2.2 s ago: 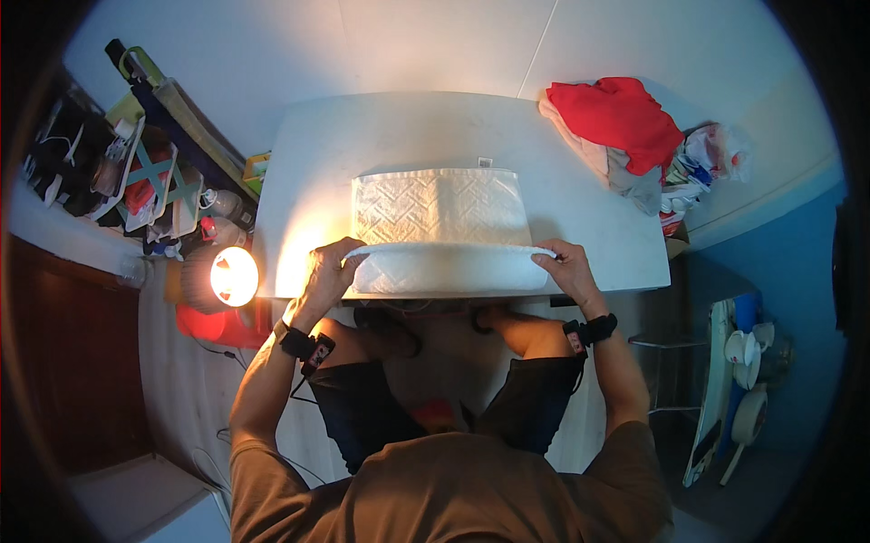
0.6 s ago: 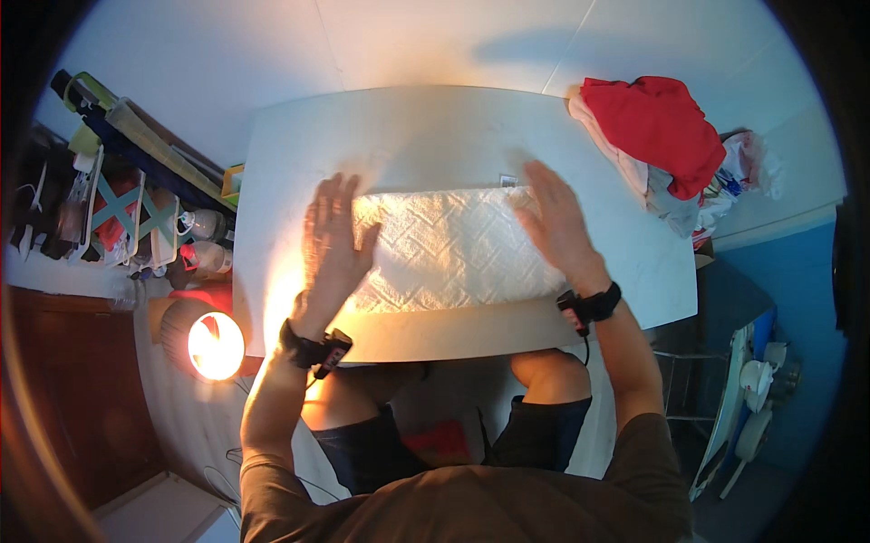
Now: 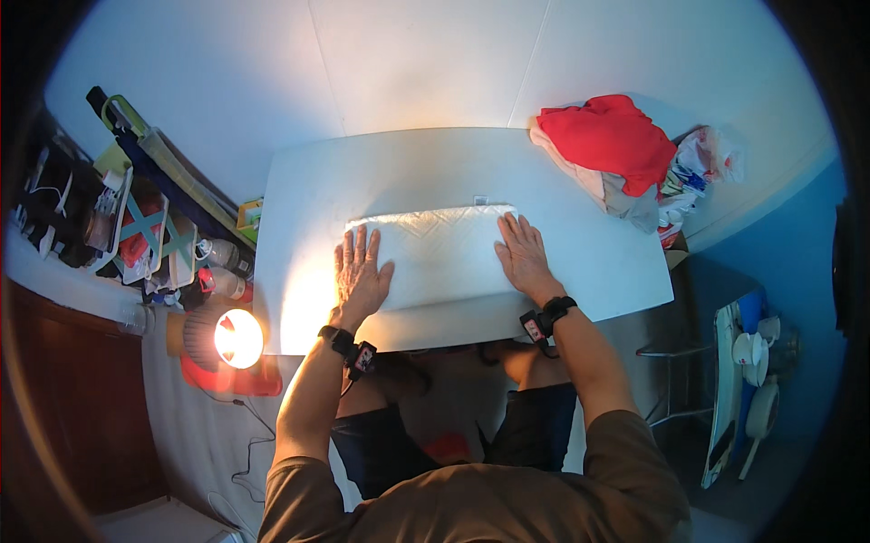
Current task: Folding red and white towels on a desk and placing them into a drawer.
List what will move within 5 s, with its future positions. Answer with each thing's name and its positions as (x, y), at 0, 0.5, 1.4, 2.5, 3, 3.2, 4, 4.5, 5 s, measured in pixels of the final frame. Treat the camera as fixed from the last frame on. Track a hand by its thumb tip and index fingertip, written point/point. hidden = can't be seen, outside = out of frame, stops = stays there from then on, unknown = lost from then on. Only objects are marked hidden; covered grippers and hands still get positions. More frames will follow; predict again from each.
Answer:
white quilted towel: (438, 255) (438, 255) (470, 403) (444, 262) (444, 262) (444, 262) (441, 258) (437, 262) (398, 264)
left hand: (392, 265)/(375, 231) (378, 308)/(376, 271) (361, 404)/(373, 398) (411, 257)/(409, 222) (375, 275)/(362, 244) (380, 281)/(365, 248) (447, 291)/(446, 260) (444, 293)/(444, 262) (385, 278)/(390, 266)
right hand: (496, 249)/(500, 222) (517, 288)/(503, 262) (567, 377)/(552, 376) (440, 264)/(436, 231) (507, 253)/(512, 226) (522, 256)/(534, 228) (516, 257)/(519, 246) (507, 240)/(508, 232) (406, 265)/(414, 255)

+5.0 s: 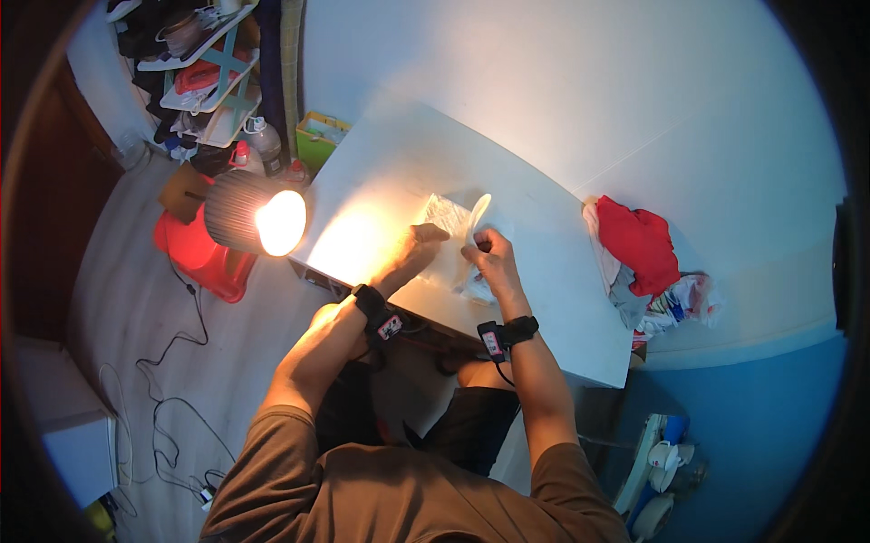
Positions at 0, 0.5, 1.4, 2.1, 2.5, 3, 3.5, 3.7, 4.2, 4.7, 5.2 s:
white quilted towel: (462, 244) (453, 242) (447, 250) (448, 264) (455, 382) (430, 460) (419, 449) (418, 429) (417, 393) (432, 398) (459, 418)
desk drawer with black handle: hidden hidden hidden (540, 373) (540, 373) (540, 373) (540, 373) (540, 373) (530, 370) (529, 385) (523, 407)
left hand: (436, 249)/(442, 243) (430, 226)/(424, 226) (442, 234)/(443, 201) (434, 252)/(444, 207) (432, 384)/(469, 348) (413, 460)/(436, 447) (401, 462)/(410, 435) (399, 448)/(403, 411) (401, 406)/(399, 367) (418, 414)/(416, 377) (446, 431)/(450, 393)
right hand: (465, 249)/(471, 245) (425, 239)/(431, 238) (452, 250)/(465, 225) (461, 284)/(459, 277) (477, 410)/(472, 380) (468, 476)/(470, 449) (520, 398)/(517, 391) (521, 377)/(521, 372) (521, 363)/(519, 363) (513, 394)/(510, 392) (497, 435)/(491, 434)

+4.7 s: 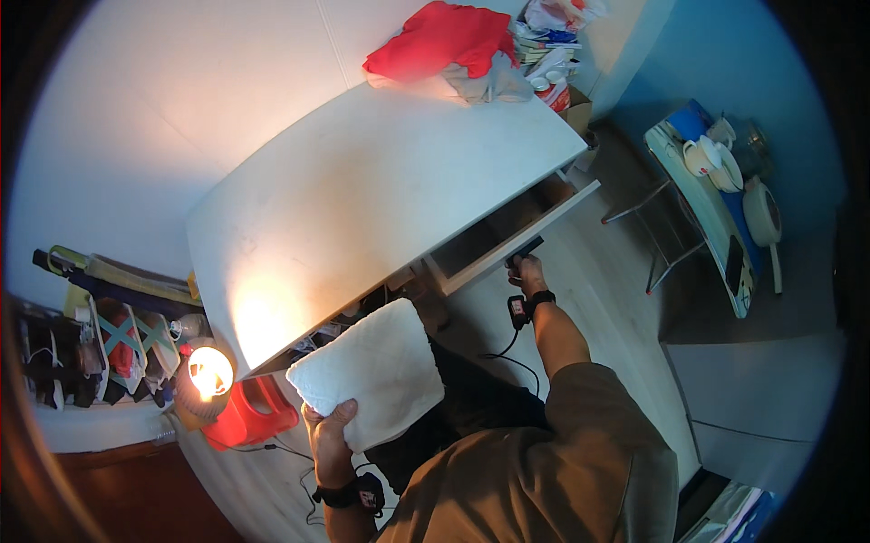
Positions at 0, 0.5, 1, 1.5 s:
white quilted towel: (370, 375) (403, 370) (465, 322) (487, 288)
desk drawer with black handle: (514, 238) (528, 261) (554, 260) (554, 260)
left hand: (355, 404)/(338, 376) (385, 398)/(368, 362) (447, 340)/(440, 308) (452, 324)/(445, 301)
right hand: (514, 257)/(511, 258) (540, 301)/(536, 305) (517, 285)/(483, 288) (520, 278)/(508, 255)

